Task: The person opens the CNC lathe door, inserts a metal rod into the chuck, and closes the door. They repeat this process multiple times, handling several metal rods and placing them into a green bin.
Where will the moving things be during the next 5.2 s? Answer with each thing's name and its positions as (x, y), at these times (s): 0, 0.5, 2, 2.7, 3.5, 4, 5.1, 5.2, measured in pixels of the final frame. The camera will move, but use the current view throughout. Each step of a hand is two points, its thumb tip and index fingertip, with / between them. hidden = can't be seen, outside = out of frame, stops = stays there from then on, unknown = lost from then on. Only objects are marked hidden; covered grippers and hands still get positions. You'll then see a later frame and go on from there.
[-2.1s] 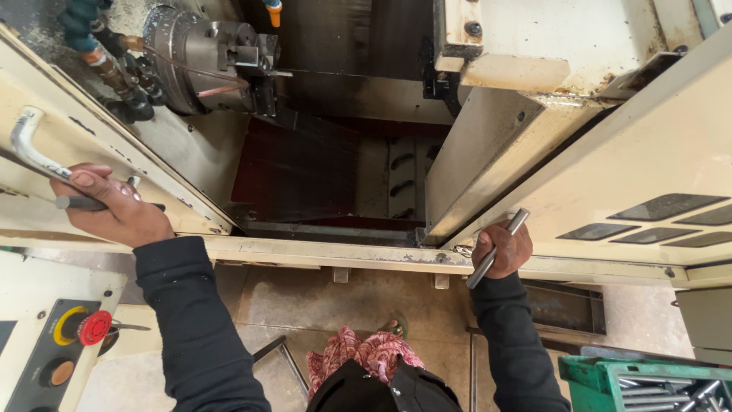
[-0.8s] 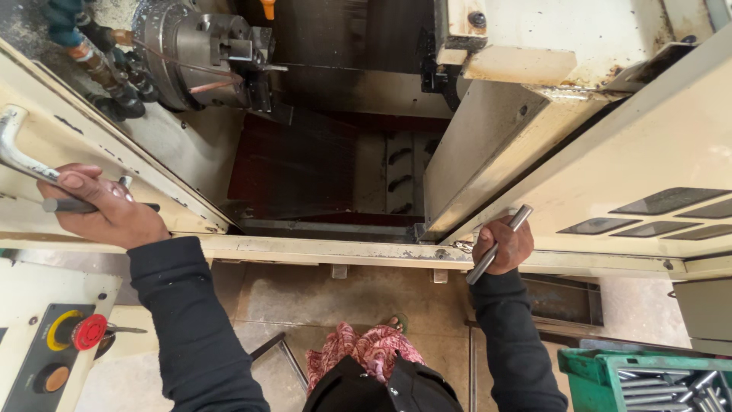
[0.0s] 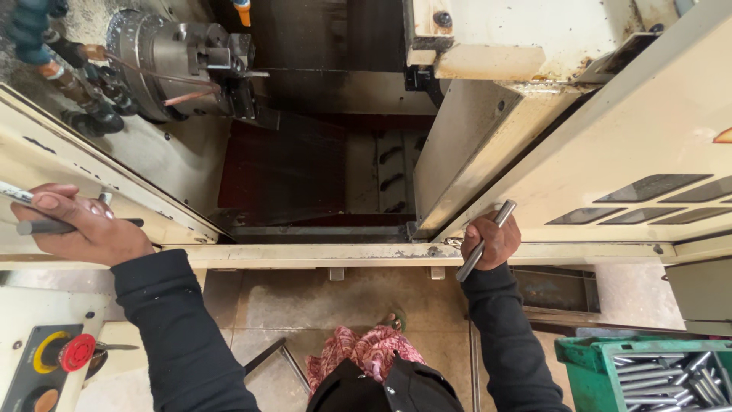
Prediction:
thick steel rod: (486, 240) (486, 239) (487, 238) (484, 235) (470, 244) (468, 246) (473, 244) (474, 244)
dark steel rod: (80, 225) (84, 224) (87, 223) (89, 220) (80, 223) (61, 224) (57, 219) (56, 217)
left hand: (39, 195)/(72, 199) (46, 193)/(79, 196) (47, 194)/(77, 193) (50, 193)/(82, 191) (40, 198)/(72, 196) (22, 196)/(60, 200) (32, 190)/(67, 192) (31, 190)/(67, 193)
right hand: (469, 221)/(477, 222) (473, 219)/(477, 219) (473, 218)/(478, 219) (469, 214)/(476, 217) (449, 226)/(457, 226) (445, 231)/(453, 230) (453, 228)/(460, 225) (454, 227)/(460, 225)

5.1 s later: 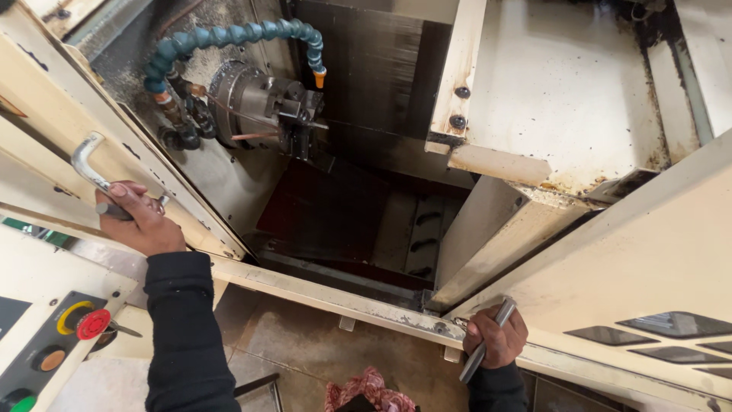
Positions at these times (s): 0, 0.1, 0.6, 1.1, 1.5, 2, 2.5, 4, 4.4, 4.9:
right hand: (469, 316)/(477, 315) (470, 316)/(477, 316) (474, 314)/(480, 313) (480, 312)/(483, 314) (480, 312)/(484, 313) (480, 313)/(484, 315) (484, 314)/(487, 312) stops

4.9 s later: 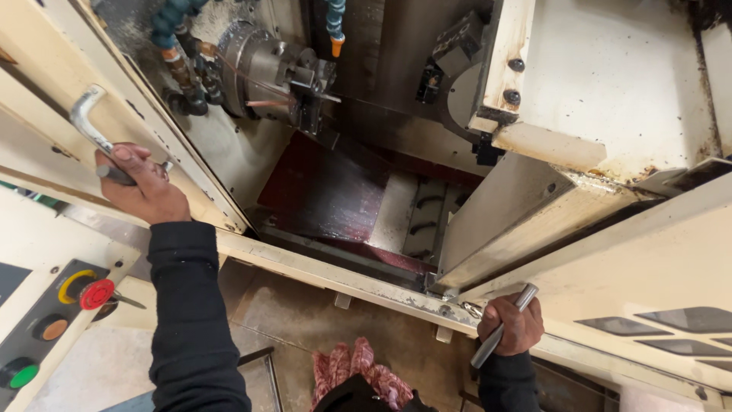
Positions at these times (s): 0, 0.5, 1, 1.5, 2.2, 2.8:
thick steel rod: (504, 326) (514, 328) (543, 336) (395, 302) (362, 144) (381, 200)
dark steel rod: (124, 177) (127, 183) (139, 185) (158, 191) (183, 217) (165, 199)
slim machined steel rod: (328, 97) (328, 97) (328, 97) (328, 97) (338, 106) (354, 218)
cream sliding lathe door with windows: (670, 286) (680, 289) (689, 298) (588, 298) stops
left hand: (118, 148)/(140, 156) (121, 154)/(143, 161) (136, 157)/(158, 163) (159, 165)/(180, 169) (175, 193)/(197, 196) (163, 174)/(183, 175)
right hand: (490, 300)/(495, 301) (504, 302)/(508, 302) (540, 313)/(535, 310) (378, 284)/(360, 284) (372, 117)/(366, 113) (368, 200)/(364, 205)

